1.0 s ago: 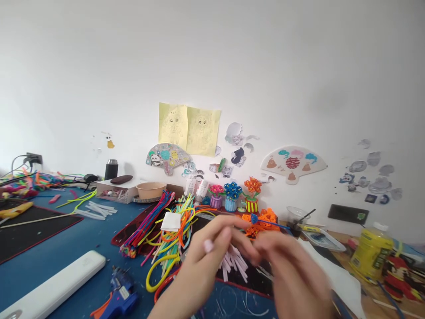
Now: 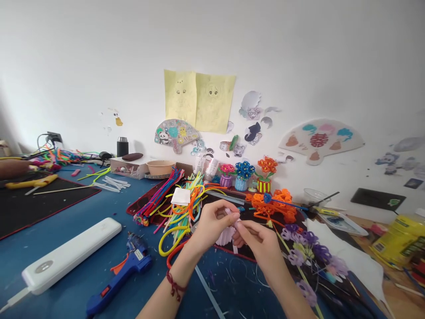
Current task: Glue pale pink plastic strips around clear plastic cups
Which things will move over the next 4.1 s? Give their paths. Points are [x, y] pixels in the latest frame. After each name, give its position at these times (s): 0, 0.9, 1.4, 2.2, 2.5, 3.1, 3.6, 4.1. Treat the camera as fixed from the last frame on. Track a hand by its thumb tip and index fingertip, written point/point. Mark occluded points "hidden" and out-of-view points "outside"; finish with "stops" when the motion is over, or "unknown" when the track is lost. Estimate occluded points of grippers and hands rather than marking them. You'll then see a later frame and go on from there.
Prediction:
pale pink strip: [232, 229] [236, 227] [246, 222] [243, 218] [244, 217] [243, 217] [238, 216] [232, 224]
left hand: [244, 215]/[238, 215] [238, 215]/[237, 221] [249, 229]/[241, 239] [237, 212]/[233, 221] [236, 214]/[232, 219] [233, 209]/[230, 217] [169, 246]/[168, 242] [228, 223]/[227, 221]
right hand: [237, 223]/[233, 232] [235, 228]/[235, 235] [252, 218]/[248, 211] [255, 224]/[253, 222] [257, 223]/[253, 225] [258, 225]/[255, 224] [257, 228]/[254, 227] [254, 236]/[250, 236]

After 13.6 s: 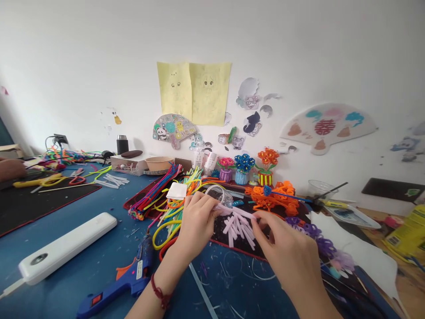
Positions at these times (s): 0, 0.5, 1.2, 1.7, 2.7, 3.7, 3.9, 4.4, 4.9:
clear plastic cup covered with pale pink strips: [214, 200] [223, 205] [228, 207] [229, 206] [232, 242] [230, 244] [230, 244] [228, 239] [227, 238]
pale pink strip: [243, 213] [243, 212] [239, 217] [240, 216] [238, 228] [235, 226] [235, 226] hidden hidden
left hand: [218, 208]/[220, 211] [225, 215]/[230, 217] [232, 219]/[235, 221] [235, 219]/[238, 224] [233, 217]/[224, 235] [230, 219]/[223, 237] [231, 219]/[223, 237] [226, 215]/[220, 231] [224, 213]/[217, 229]
right hand: [258, 219]/[256, 218] [255, 219]/[252, 217] [245, 220]/[243, 223] [241, 216]/[244, 223] [238, 226]/[239, 223] [237, 229]/[237, 228] [236, 228]/[237, 227] [229, 254]/[233, 224] [229, 255]/[229, 221]

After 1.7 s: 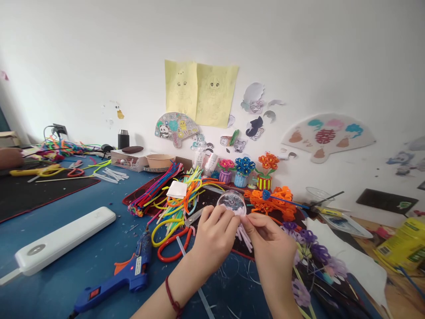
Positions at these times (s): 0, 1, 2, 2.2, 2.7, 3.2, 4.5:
clear plastic cup covered with pale pink strips: [231, 207] [233, 243] [230, 245] [230, 244] [229, 239] [227, 238] [229, 244]
pale pink strip: [242, 218] [239, 229] [236, 227] [236, 228] hidden hidden [233, 220]
left hand: [236, 221]/[239, 226] [235, 218]/[226, 235] [231, 220]/[224, 238] [232, 220]/[223, 237] [227, 216]/[221, 231] [226, 214]/[217, 229] [230, 223]/[220, 235]
right hand: [242, 218]/[245, 224] [239, 227]/[239, 225] [238, 230]/[238, 229] [238, 229]/[238, 228] [230, 255]/[234, 225] [229, 255]/[230, 222] [238, 228]/[237, 231]

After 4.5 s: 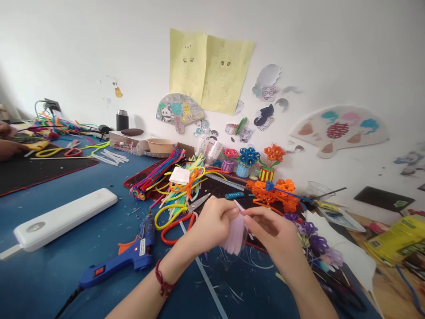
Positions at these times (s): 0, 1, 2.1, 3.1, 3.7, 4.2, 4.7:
clear plastic cup covered with pale pink strips: [234, 231] [232, 225] [231, 225] [234, 222] [240, 207] [246, 206] [231, 198]
left hand: [236, 212]/[226, 223] [230, 203]/[222, 216] [231, 204]/[222, 216] [232, 203]/[227, 217] [249, 217]/[240, 182] [233, 219]/[242, 183] [203, 186]/[210, 185]
right hand: [245, 217]/[242, 219] [233, 243]/[234, 209] [238, 243]/[234, 210] [239, 237]/[240, 202] [251, 209]/[252, 191] [260, 205]/[255, 189] [232, 205]/[238, 192]

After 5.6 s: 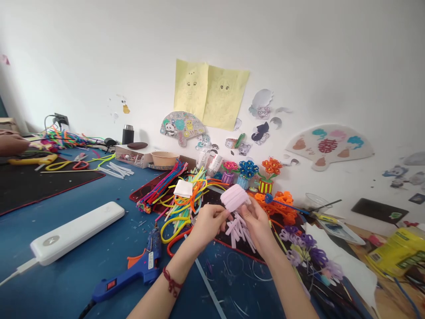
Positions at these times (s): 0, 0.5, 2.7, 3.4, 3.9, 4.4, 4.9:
clear plastic cup covered with pale pink strips: [234, 198] [234, 198] [226, 217] stops
pale pink strip: hidden hidden [240, 227] [228, 240] [222, 235] stops
left hand: [235, 211]/[230, 220] [237, 218]/[233, 219] [207, 287]/[213, 267] [210, 241]/[220, 236] [215, 240]/[212, 241] [211, 235]/[214, 238] [209, 238]/[214, 234]
right hand: [242, 205]/[240, 195] [242, 202]/[242, 197] [241, 230]/[237, 223] [234, 234]/[235, 245] [231, 242]/[232, 247] [230, 243]/[230, 251] [232, 241]/[232, 252]

